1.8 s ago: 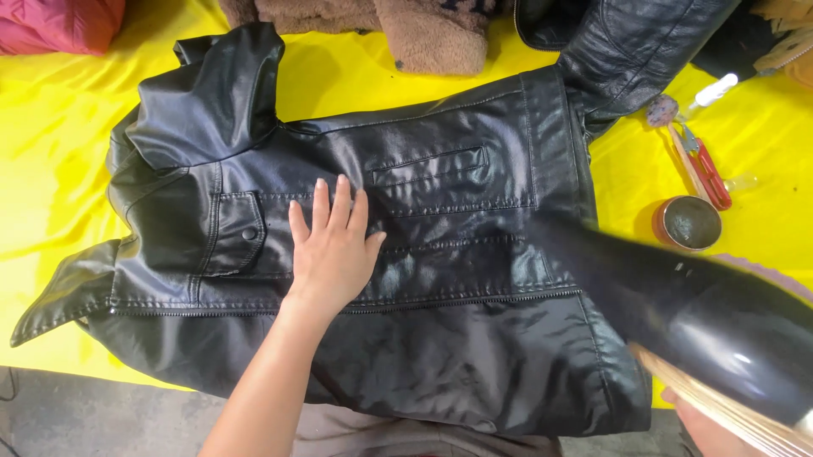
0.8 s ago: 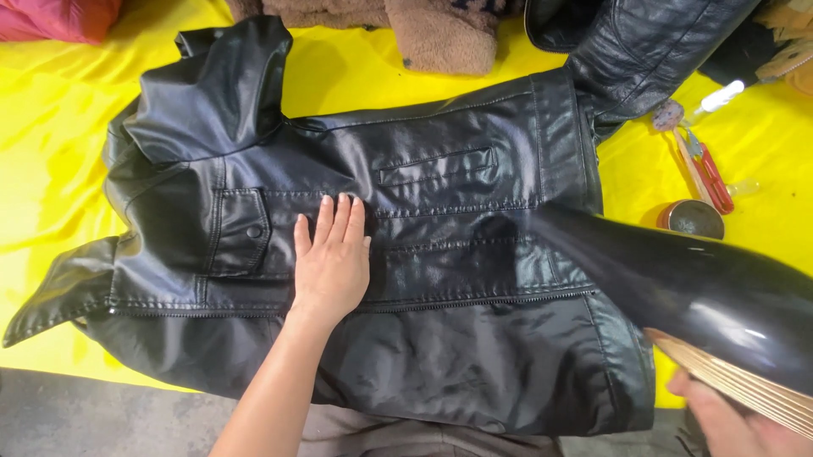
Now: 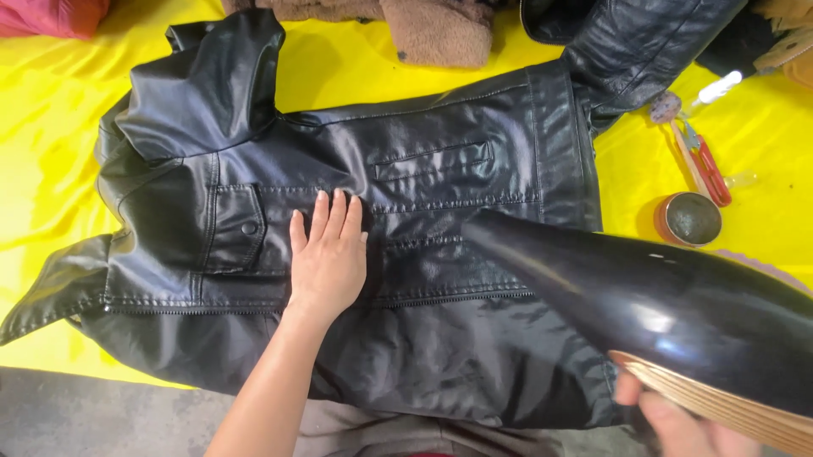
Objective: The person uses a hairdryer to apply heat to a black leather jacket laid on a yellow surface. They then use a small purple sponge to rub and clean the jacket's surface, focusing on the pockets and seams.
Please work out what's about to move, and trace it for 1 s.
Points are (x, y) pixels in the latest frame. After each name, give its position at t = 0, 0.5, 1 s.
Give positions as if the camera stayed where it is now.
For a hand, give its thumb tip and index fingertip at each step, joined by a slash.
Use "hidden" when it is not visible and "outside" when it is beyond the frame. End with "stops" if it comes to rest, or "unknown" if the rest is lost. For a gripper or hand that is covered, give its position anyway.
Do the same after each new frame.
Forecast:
black and gold hairdryer: (667, 315) (611, 313) (690, 334)
left hand: (362, 238)/(354, 200) (344, 232)/(331, 194) (344, 235)/(332, 193)
right hand: (642, 384)/(623, 381) (555, 369)/(541, 382) (741, 272)/(719, 265)

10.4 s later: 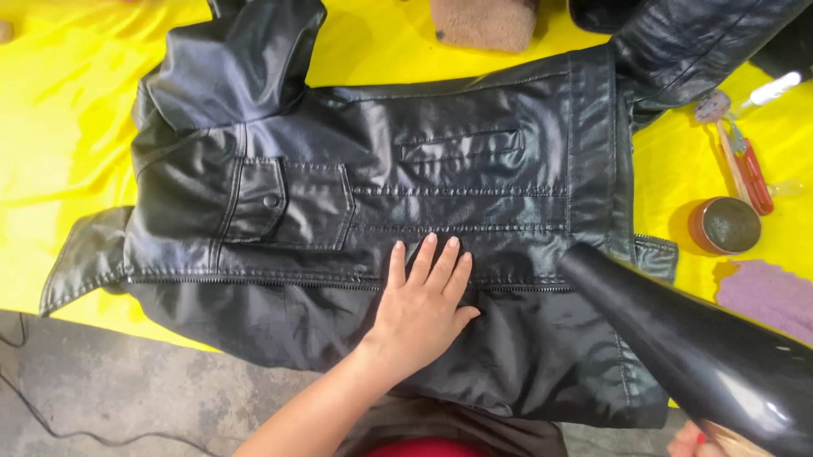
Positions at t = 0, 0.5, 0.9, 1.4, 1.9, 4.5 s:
black and gold hairdryer: hidden (750, 356) (735, 363) (755, 366) (763, 365) hidden
left hand: (476, 314)/(468, 257) (561, 311)/(563, 243) (560, 305)/(559, 244) (570, 263)/(577, 207) (558, 263)/(557, 222) (548, 297)/(549, 238)

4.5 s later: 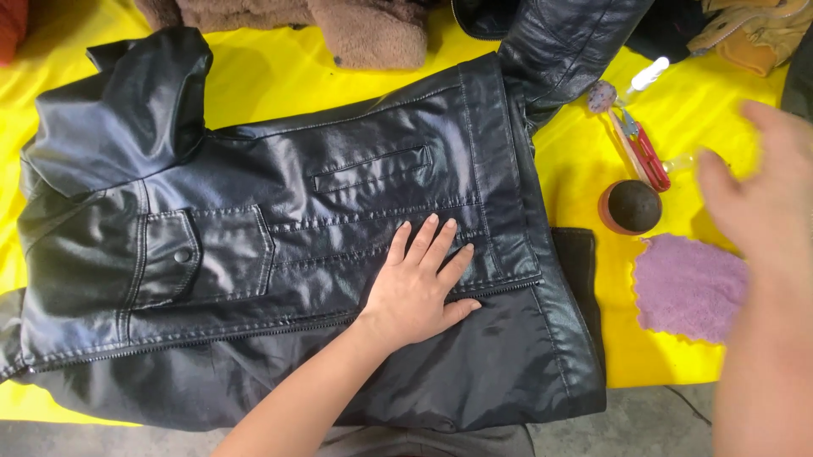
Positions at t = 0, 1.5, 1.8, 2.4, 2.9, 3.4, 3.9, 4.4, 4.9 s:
small purple sponge on a wooden stick: (602, 99) (458, 225) (399, 273) (397, 300) (392, 333) (413, 335) (637, 217) (635, 211) (482, 235)
left hand: (479, 305)/(471, 247) (427, 274)/(437, 241) (396, 290)/(402, 281) (390, 313)/(399, 302) (379, 357)/(393, 302) (415, 355)/(414, 307) (390, 318)/(382, 292) (389, 319)/(380, 293) (265, 341)/(262, 329)
right hand: (711, 156)/(746, 110) (497, 242)/(495, 233) (440, 299)/(420, 276) (433, 315)/(414, 293) (422, 357)/(399, 324) (432, 342)/(420, 320) (670, 240)/(653, 214) (668, 243)/(650, 209) (520, 268)/(486, 236)

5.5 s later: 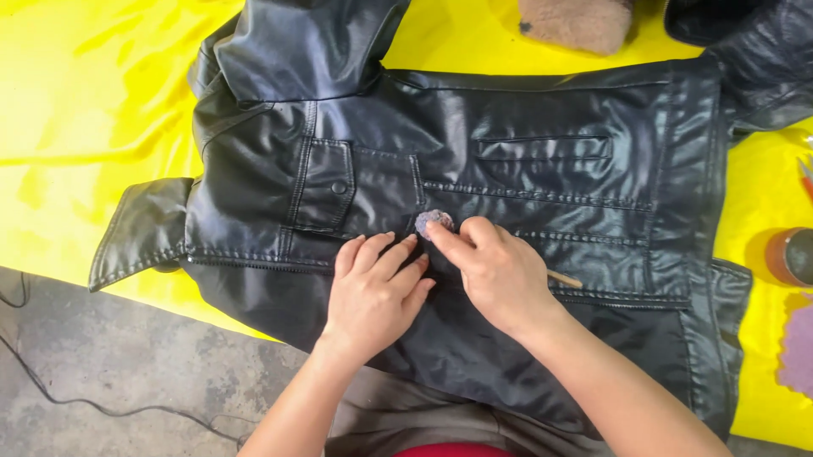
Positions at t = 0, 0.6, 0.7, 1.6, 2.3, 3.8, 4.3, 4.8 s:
small purple sponge on a wooden stick: (434, 225) (425, 222) (440, 200) (428, 214) (436, 210) (434, 216) (445, 216) (446, 220)
right hand: (467, 247)/(434, 229) (463, 241)/(432, 224) (471, 229)/(440, 208) (473, 233)/(442, 216) (475, 238)/(446, 224) (470, 238)/(436, 230) (479, 234)/(450, 229) (480, 232)/(451, 229)

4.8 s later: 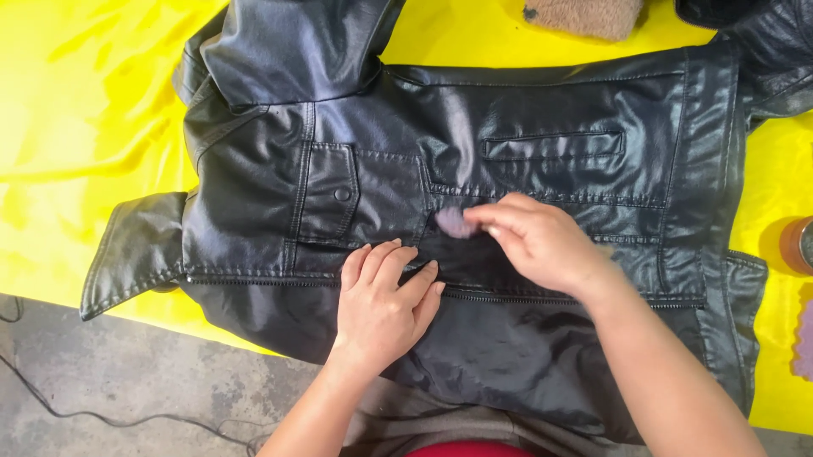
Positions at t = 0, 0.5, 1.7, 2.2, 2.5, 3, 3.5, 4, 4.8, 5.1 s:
small purple sponge on a wooden stick: (456, 222) (460, 219) (492, 305) (492, 322) (474, 226) (471, 236) (471, 258) (568, 229) (511, 230) (520, 237)
left hand: (437, 281)/(434, 270) (438, 280)/(434, 269) (484, 318)/(471, 297) (482, 327)/(483, 316) (449, 265)/(450, 251) (442, 268)/(444, 256) (442, 267)/(441, 256) (473, 264)/(471, 245) (485, 265)/(480, 230) (483, 265)/(478, 230)
right hand: (492, 233)/(461, 231) (494, 233)/(459, 225) (530, 323)/(506, 295) (525, 331)/(499, 298) (511, 247)/(480, 217) (504, 253)/(475, 232) (508, 265)/(479, 246) (597, 254)/(573, 219) (553, 259)/(524, 223) (559, 260)/(521, 236)

